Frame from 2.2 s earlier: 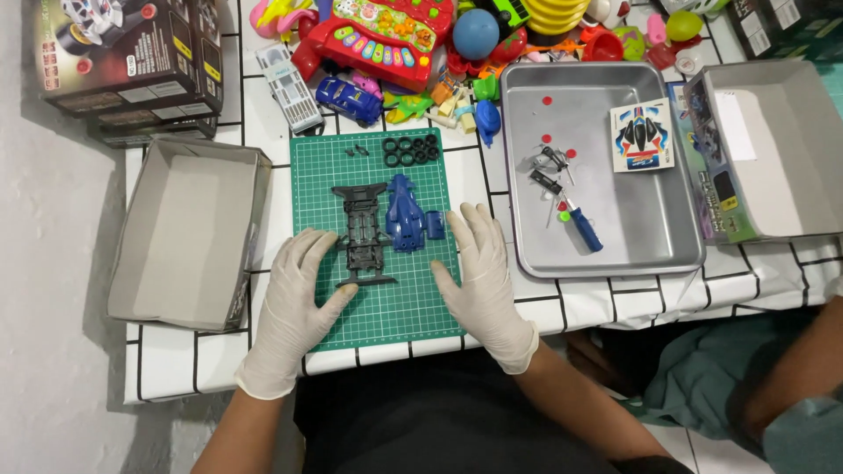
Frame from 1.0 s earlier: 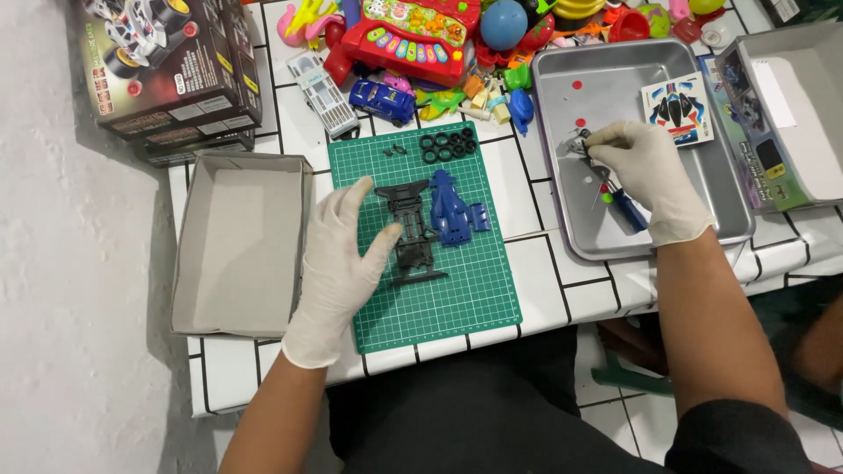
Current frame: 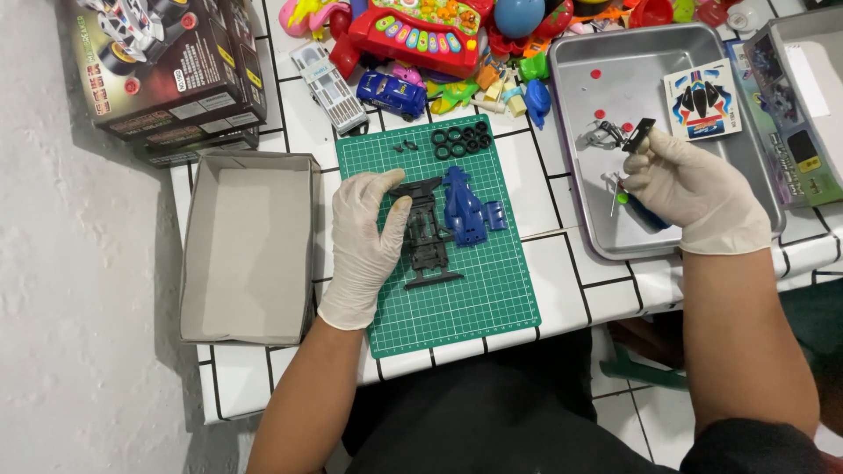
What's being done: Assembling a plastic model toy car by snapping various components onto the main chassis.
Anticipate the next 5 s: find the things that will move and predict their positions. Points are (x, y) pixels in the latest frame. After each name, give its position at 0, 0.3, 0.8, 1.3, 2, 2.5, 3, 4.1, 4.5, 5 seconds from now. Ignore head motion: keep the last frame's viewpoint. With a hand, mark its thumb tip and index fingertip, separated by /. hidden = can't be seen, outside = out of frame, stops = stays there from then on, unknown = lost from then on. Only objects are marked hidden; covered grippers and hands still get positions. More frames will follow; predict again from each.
flat black plastic clip: (637, 134) (641, 134) (545, 141) (377, 144) (371, 150) stops
thin metal axle rod: (614, 200) (614, 200) (614, 200) (614, 200) (614, 200) (614, 200) (614, 200) (614, 200) (616, 203) (640, 144)
left hand: (406, 199)/(401, 176) (409, 202)/(407, 180) (397, 194)/(393, 175) (365, 186)/(354, 159) (370, 185)/(359, 158) (372, 188)/(362, 162) (375, 191)/(365, 164) stops
right hand: (652, 129)/(651, 143) (655, 136)/(653, 140) (556, 147)/(561, 129) (376, 152)/(368, 151) (535, 99)/(521, 100) (622, 183)/(628, 183) (586, 187)/(582, 171) (623, 177)/(639, 194) (614, 178)/(624, 193) (670, 120)/(665, 132)

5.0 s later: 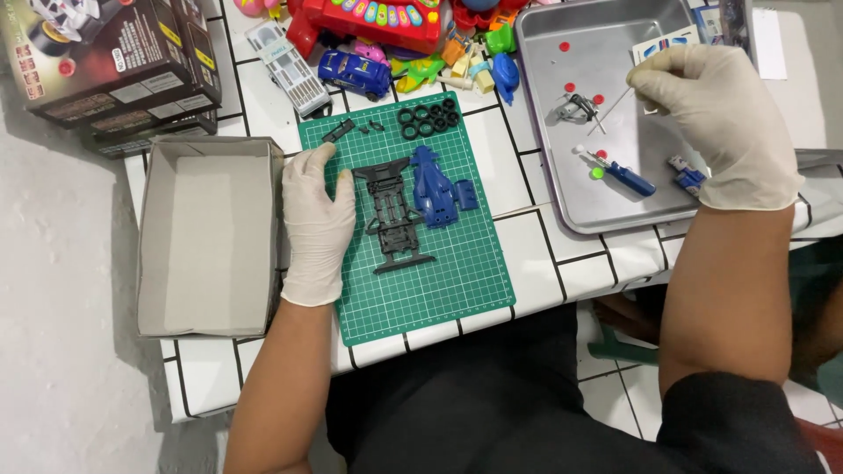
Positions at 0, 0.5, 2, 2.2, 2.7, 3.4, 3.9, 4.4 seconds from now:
thin metal axle rod: (610, 111) (605, 134) stops
right hand: (637, 82)/(633, 95) (610, 101)/(605, 102) (580, 84)/(565, 94) (579, 93)/(565, 103) (575, 87)/(567, 95) (423, 282)/(432, 288) (425, 283)/(424, 278) (429, 300)/(426, 284)

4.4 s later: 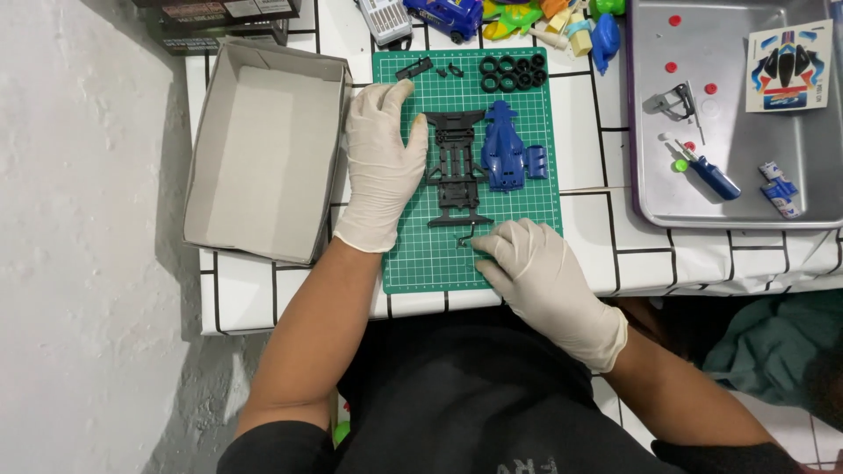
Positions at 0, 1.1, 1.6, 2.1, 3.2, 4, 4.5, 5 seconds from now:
left hand: (418, 116)/(411, 86) (418, 114)/(412, 82) (417, 115)/(412, 83) (418, 114)/(413, 84) (471, 262)/(471, 193) (466, 248)/(471, 208) (466, 245)/(471, 213) (481, 235)/(482, 200)
right hand: (478, 262)/(479, 245) (482, 230)/(478, 207) (479, 228)/(481, 223) (502, 234)/(487, 223) (487, 244)/(489, 236) (490, 249)/(483, 234) (476, 253)/(479, 237) (495, 248)/(495, 241)

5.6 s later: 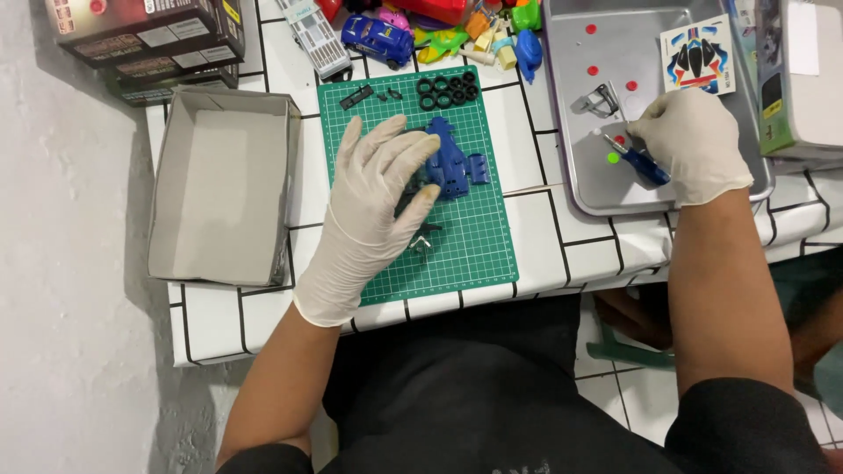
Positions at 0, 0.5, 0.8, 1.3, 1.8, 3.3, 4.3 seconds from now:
thin metal axle rod: (624, 121) (624, 121) (624, 121) hidden hidden (637, 76) (442, 186)
left hand: (435, 181)/(435, 142) (362, 159)/(365, 133) (361, 161)/(365, 138) (357, 161)/(361, 139) (355, 161)/(361, 139) (357, 161)/(360, 139) (453, 222)/(431, 156)
right hand: (631, 130)/(640, 143) (630, 112)/(638, 129) (631, 98)/(642, 119) (628, 93)/(647, 104) (638, 99)/(642, 102) (640, 91)/(639, 95) (432, 198)/(434, 194)

